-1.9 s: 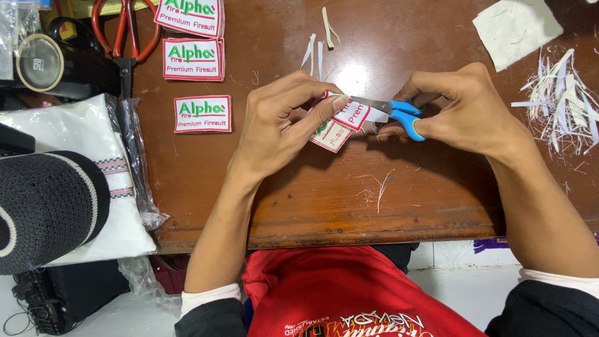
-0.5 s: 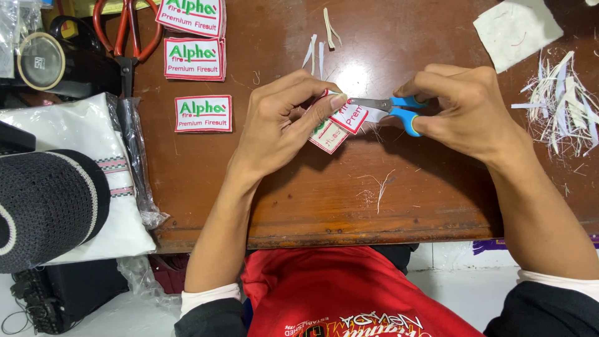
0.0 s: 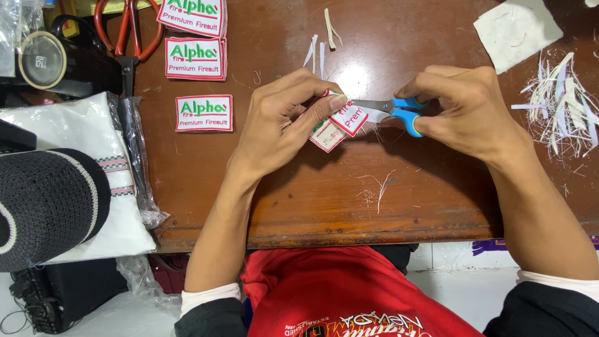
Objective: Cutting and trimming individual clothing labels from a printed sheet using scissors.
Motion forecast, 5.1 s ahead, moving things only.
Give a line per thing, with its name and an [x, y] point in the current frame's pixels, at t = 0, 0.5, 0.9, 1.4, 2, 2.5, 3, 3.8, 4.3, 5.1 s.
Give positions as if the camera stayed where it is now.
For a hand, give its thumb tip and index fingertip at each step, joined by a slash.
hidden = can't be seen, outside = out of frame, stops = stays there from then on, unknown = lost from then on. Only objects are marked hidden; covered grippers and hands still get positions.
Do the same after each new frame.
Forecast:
blue-handled scissors: [392, 108] [393, 110] [391, 107] [391, 102] [390, 104] [391, 102] [418, 76] [406, 97] [404, 111] [406, 92]
red-bordered Alpha clothing label: [338, 120] [339, 118] [338, 116] [337, 114] [337, 112] [338, 107] [358, 101] [365, 100] [362, 94] [341, 86]
left hand: [341, 102]/[342, 97] [341, 101]/[342, 97] [340, 98]/[340, 96] [336, 96]/[337, 92] [337, 95]/[336, 91] [336, 91]/[335, 85] [351, 98]/[354, 85] [354, 99]/[338, 75] [362, 101]/[356, 88] [356, 104]/[353, 94]
right hand: [406, 109]/[404, 99] [401, 114]/[402, 106] [404, 105]/[409, 102] [411, 101]/[412, 97] [404, 103]/[412, 100] [420, 96]/[418, 98] [381, 105]/[409, 92] [376, 120]/[408, 102] [370, 129]/[394, 102] [371, 122]/[393, 94]

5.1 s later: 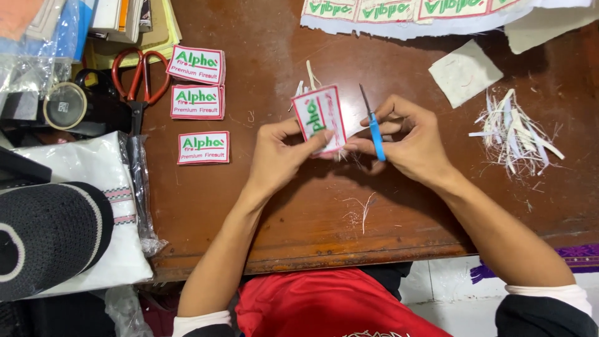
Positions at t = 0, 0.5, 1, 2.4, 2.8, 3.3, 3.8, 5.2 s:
blue-handled scissors: [373, 124] [354, 156] [355, 151] [370, 124] [388, 111] [382, 117] [359, 151] [381, 133]
red-bordered Alpha clothing label: [320, 120] [288, 110] [292, 114] [312, 122] [321, 131] [332, 134] [336, 137] [320, 134]
left hand: [333, 134]/[330, 126] [310, 116]/[297, 111] [315, 118]/[303, 110] [334, 123]/[322, 115] [339, 135]/[311, 94] [344, 135]/[340, 119] [341, 138]/[340, 133] [323, 130]/[324, 125]
right hand: [347, 148]/[364, 125] [341, 192]/[349, 174] [347, 182]/[350, 170] [344, 145]/[362, 126] [355, 130]/[378, 115] [356, 129]/[378, 113] [367, 142]/[369, 134] [356, 155]/[378, 132]

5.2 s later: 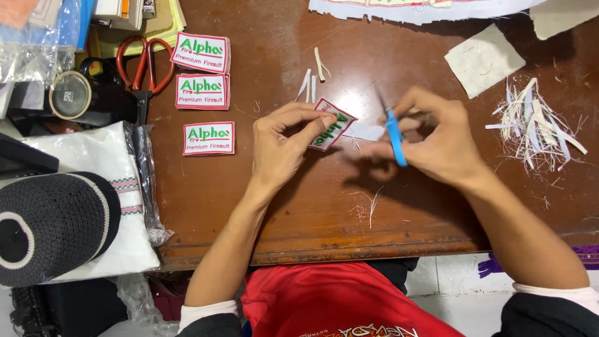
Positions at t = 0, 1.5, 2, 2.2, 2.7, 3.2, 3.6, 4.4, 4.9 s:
blue-handled scissors: [392, 124] [366, 143] [366, 141] [367, 142] [395, 101] [445, 68] [420, 77] [368, 140] [362, 138]
red-bordered Alpha clothing label: [328, 124] [316, 119] [316, 118] [316, 116] [341, 136] [372, 85] [350, 105] [339, 106] [343, 101]
left hand: [330, 121]/[332, 116] [320, 118]/[325, 114] [320, 117]/[326, 112] [319, 117]/[325, 112] [343, 132]/[345, 125] [347, 143]/[329, 127] [336, 118]/[335, 104] [327, 114]/[327, 99] [332, 113]/[327, 96]
right hand: [365, 147]/[388, 123] [355, 178]/[367, 163] [356, 176]/[366, 159] [359, 178]/[368, 160] [362, 121]/[389, 97] [403, 80]/[450, 69] [381, 100]/[410, 85] [358, 173]/[367, 162] [357, 172]/[355, 151]

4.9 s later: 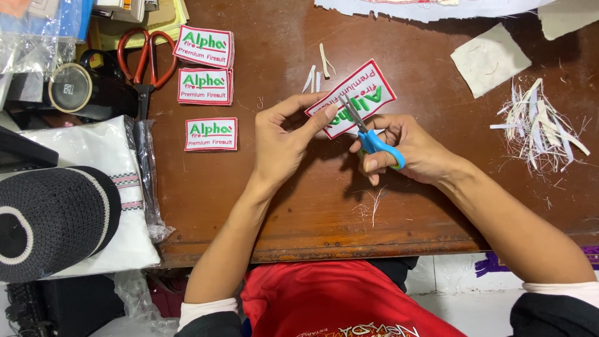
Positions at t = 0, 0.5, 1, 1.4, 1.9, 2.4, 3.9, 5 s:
blue-handled scissors: [367, 137] [365, 137] [391, 119] [419, 84] [393, 124] [386, 133] [387, 134] [384, 142]
red-bordered Alpha clothing label: [350, 99] [354, 97] [349, 97] [360, 125] [362, 123] [362, 124] [360, 125] [358, 127]
left hand: [338, 110]/[333, 94] [339, 110]/[334, 94] [338, 107]/[331, 90] [344, 126]/[330, 110] [352, 131]/[352, 126] [350, 127]/[352, 125] [351, 133]/[348, 129] [351, 128]/[349, 124]
right hand: [361, 171]/[359, 150] [358, 169]/[354, 147] [366, 144]/[378, 124] [384, 108]/[406, 92] [370, 125]/[395, 104] [370, 128]/[392, 116] [366, 128]/[390, 116] [367, 135]/[388, 125]

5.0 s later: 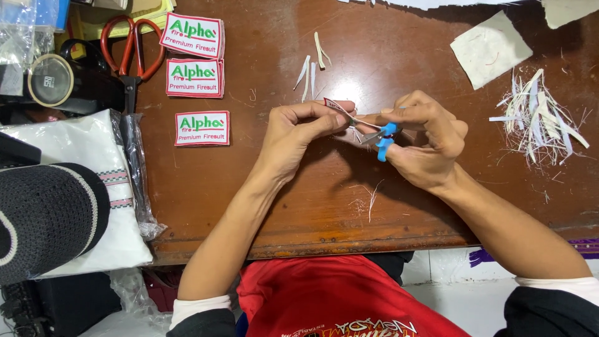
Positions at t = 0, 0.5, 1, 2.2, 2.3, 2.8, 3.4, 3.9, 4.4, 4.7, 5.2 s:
blue-handled scissors: [383, 135] [389, 115] [390, 113] [385, 125] [386, 123] [376, 134] [376, 127] [370, 138] [367, 134] [366, 132] [405, 87]
red-bordered Alpha clothing label: [356, 119] [360, 115] [361, 117] [360, 115] [360, 113] [359, 117] [356, 115] [335, 99] [338, 100] [336, 99] [341, 99]
left hand: [349, 120]/[346, 116] [348, 124]/[346, 115] [346, 120]/[345, 114] [348, 125]/[345, 118] [350, 123]/[346, 117] [354, 120]/[351, 118] [348, 119]/[345, 116] [325, 99]/[326, 99] [328, 107]/[325, 101] [326, 105]/[324, 99] [325, 110]/[330, 105]
right hand: [365, 127]/[387, 117] [369, 111]/[395, 95] [366, 116]/[389, 97] [365, 119]/[389, 110] [367, 116]/[391, 106] [363, 124]/[382, 115] [360, 120]/[378, 109] [363, 178]/[378, 159] [356, 168]/[367, 152] [354, 167]/[366, 150] [372, 111]/[408, 93]

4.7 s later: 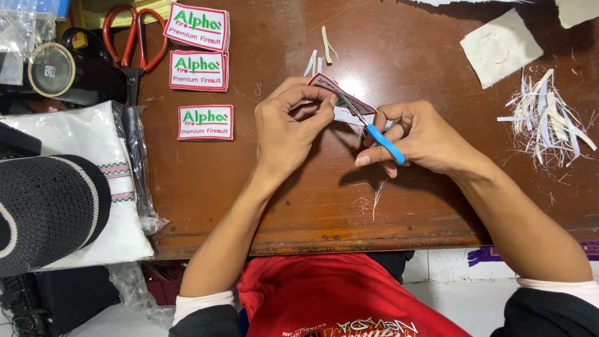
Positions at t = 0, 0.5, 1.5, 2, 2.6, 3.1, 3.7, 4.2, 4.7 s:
blue-handled scissors: [372, 130] [414, 85] [401, 99] [391, 103] [394, 99] [400, 97] [427, 78] [410, 91] [420, 81]
red-bordered Alpha clothing label: [343, 96] [348, 96] [355, 131] [357, 135] [361, 132] [364, 128] [352, 105] [345, 103] [342, 102]
left hand: [333, 102]/[330, 96] [331, 107]/[336, 101] [358, 119]/[358, 111] [330, 90]/[338, 87] [356, 114]/[353, 105] [338, 96]/[341, 95] [353, 125]/[355, 91] [364, 126]/[358, 99] [363, 123]/[355, 94]
right hand: [359, 165]/[372, 149] [379, 109]/[417, 92] [371, 124]/[397, 98] [369, 133]/[389, 110] [372, 130]/[392, 106] [377, 126]/[403, 101] [387, 100]/[418, 73] [378, 115]/[400, 94] [385, 107]/[413, 84]

